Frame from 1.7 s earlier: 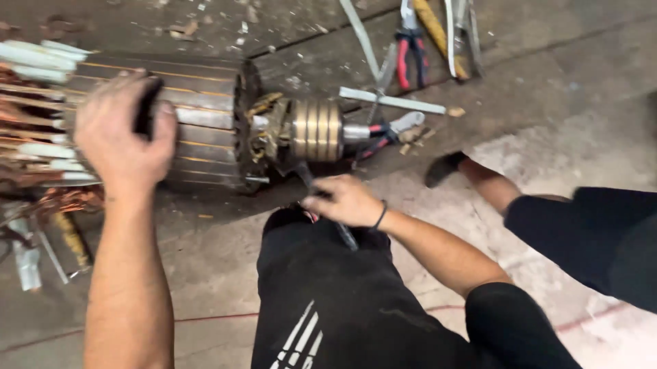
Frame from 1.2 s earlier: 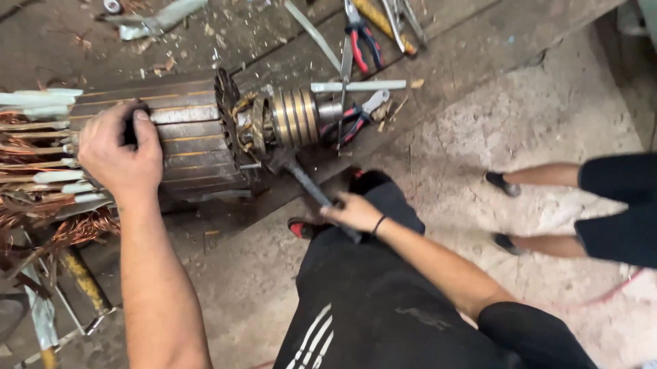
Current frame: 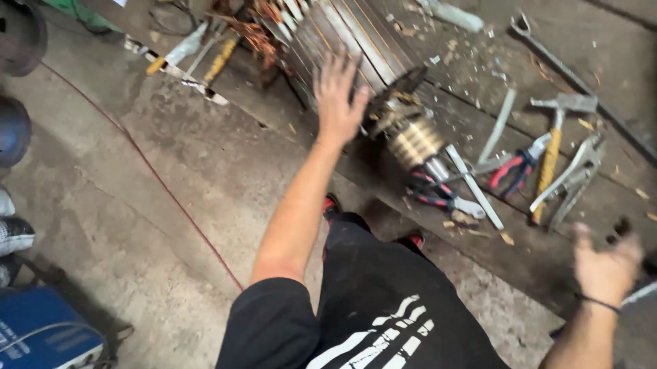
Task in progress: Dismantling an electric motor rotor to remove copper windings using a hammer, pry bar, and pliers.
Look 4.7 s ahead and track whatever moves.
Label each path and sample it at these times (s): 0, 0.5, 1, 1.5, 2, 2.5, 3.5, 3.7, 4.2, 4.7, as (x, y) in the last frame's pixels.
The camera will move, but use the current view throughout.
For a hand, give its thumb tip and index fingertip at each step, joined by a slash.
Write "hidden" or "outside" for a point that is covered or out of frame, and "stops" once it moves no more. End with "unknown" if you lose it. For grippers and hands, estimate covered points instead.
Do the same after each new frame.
silver locking pliers: (573, 179) (562, 174) (406, 186) (361, 168) (288, 146) (305, 91) (273, 55) (248, 52) (250, 46) (253, 45)
left hand: (364, 86)/(356, 51) (350, 113)/(356, 81) (327, 148)/(339, 144) (347, 215)/(359, 215) (309, 192)/(322, 179) (271, 148)/(298, 120) (261, 110)/(282, 96) (268, 98)/(286, 75) (258, 99)/(305, 83) (288, 122)/(325, 69)
right hand: (582, 230)/(638, 235) (542, 199)/(568, 196) (388, 201)/(396, 201) (387, 207)/(382, 195) (323, 165)/(325, 169) (337, 113)/(339, 105) (299, 71)/(297, 66) (280, 64)/(278, 41) (296, 77)/(297, 36) (299, 129)/(319, 27)

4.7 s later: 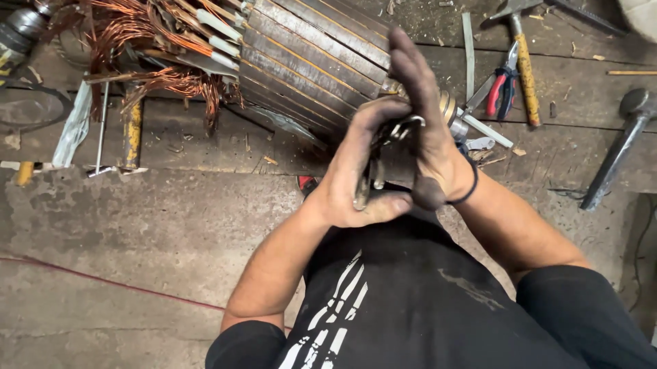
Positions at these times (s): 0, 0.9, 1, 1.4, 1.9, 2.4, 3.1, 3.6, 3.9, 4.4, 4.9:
dark steel club hammer: (620, 141) (620, 141) (620, 141) (620, 141) (620, 141) (615, 171) (624, 159) stops
silver locking pliers: (382, 154) (383, 173) (388, 166) (400, 128) (417, 112) (362, 175) (348, 191) (347, 189) (352, 184) (362, 167) (362, 171)
long thin steel rod: hidden hidden hidden hidden hidden hidden hidden (366, 131) (367, 118) (369, 110) (371, 114)
left hand: (404, 205)/(401, 112) (412, 214)/(434, 70) (416, 211)/(445, 67) (428, 171)/(438, 97) (436, 139)/(429, 135) (322, 256)/(349, 236) (336, 266)/(346, 250) (331, 235)/(328, 207) (366, 230)/(348, 188) (373, 207)/(346, 208) (371, 212)/(349, 210)
right hand: (437, 211)/(401, 69) (376, 170)/(417, 85) (380, 160)/(418, 76) (357, 127)/(381, 65) (525, 157)/(528, 155) (614, 131)/(617, 139) (370, 128)/(355, 146) (348, 149)/(350, 146) (360, 130)/(360, 133) (365, 121)/(365, 130) (365, 127)/(364, 132)

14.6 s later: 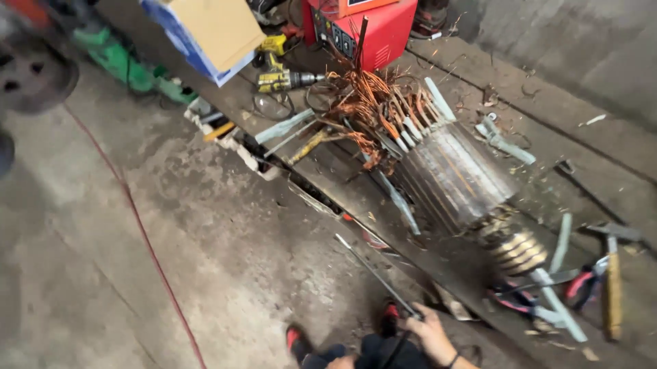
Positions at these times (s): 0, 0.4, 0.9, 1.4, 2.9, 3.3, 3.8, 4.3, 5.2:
silver locking pliers: (402, 336) (356, 319) (358, 351) (387, 303) (447, 361) (476, 360) (491, 358) (472, 319) (463, 325)
long thin steel rod: (378, 276) (380, 259) (405, 298) (411, 244) (465, 302) (474, 292) (480, 284) (472, 261) (465, 268)
left hand: outside/(379, 367) (300, 359)/(303, 345) (307, 298)/(309, 291) (370, 239)/(366, 238) (467, 285)/(452, 305) (473, 285)/(466, 294) (475, 287)/(474, 290) (459, 263)/(462, 257) (460, 350)/(460, 335)
right hand: (404, 322)/(401, 314) (362, 303)/(367, 316) (371, 342)/(370, 354) (407, 291)/(400, 299) (468, 359)/(459, 367) (492, 346)/(485, 355) (508, 334)/(501, 342) (496, 277)/(489, 295) (494, 324)/(484, 323)

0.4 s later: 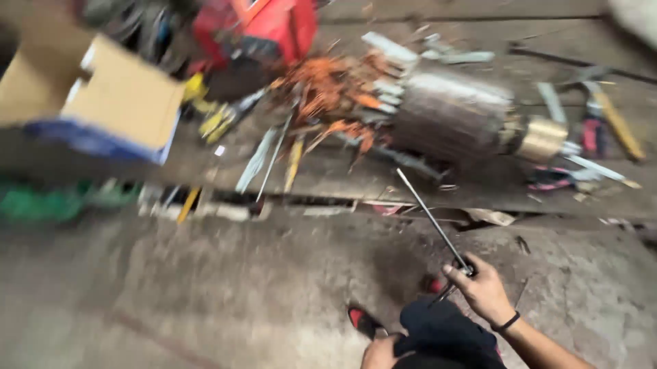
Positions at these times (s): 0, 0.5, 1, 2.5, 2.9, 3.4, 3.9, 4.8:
silver locking pliers: (452, 285) (478, 311) (470, 254) (555, 265) (568, 248) (577, 238) (540, 217) (535, 227)
long thin steel rod: (433, 220) (481, 238) (451, 189) (527, 208) (524, 194) (525, 184) (506, 170) (500, 180)
left hand: (417, 353)/(407, 339) (387, 297)/(382, 290) (416, 209)/(407, 210) (520, 192)/(519, 216) (523, 189)/(520, 200) (526, 190)/(523, 193) (499, 179)/(493, 172) (550, 249)/(535, 237)
right hand: (446, 268)/(457, 276) (481, 295)/(487, 306) (477, 231)/(476, 243) (566, 252)/(563, 264) (569, 229)/(569, 239) (575, 210)/(573, 220) (534, 170)/(539, 189) (557, 209)/(543, 214)

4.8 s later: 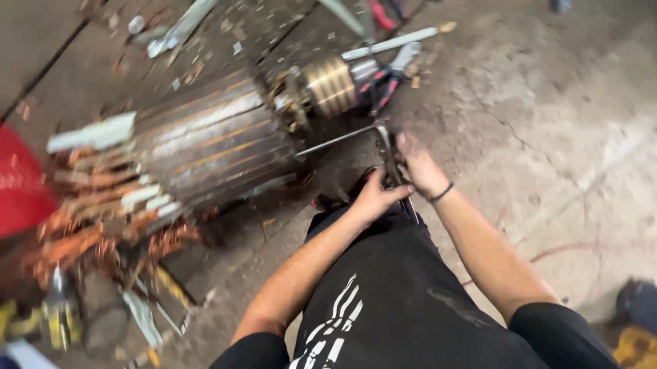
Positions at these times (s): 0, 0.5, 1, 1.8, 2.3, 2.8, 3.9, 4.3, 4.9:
dark steel club hammer: (560, 5) (560, 5) (560, 5) (560, 5) (560, 5) (560, 5) (437, 136) (572, 129) (566, 126)
silver locking pliers: (394, 169) (392, 173) (390, 174) (398, 177) (476, 72) outside hidden hidden hidden
long thin steel rod: (337, 140) (336, 140) (338, 140) (360, 123) (365, 128) (359, 126) stops
left hand: (417, 187)/(403, 167) (390, 174)/(398, 172) (384, 167)/(402, 181) (352, 141)/(344, 121) (339, 144)/(329, 141) (343, 141)/(324, 144) (338, 141)/(332, 138) (341, 141)/(328, 135) (340, 141)/(326, 139)
right hand: (399, 136)/(395, 133) (393, 211)/(412, 192) (390, 211)/(404, 205) (406, 215)/(406, 211) (478, 104)/(473, 121) outside (417, 174)/(423, 186) (537, 145)/(538, 164) (539, 133)/(541, 152)

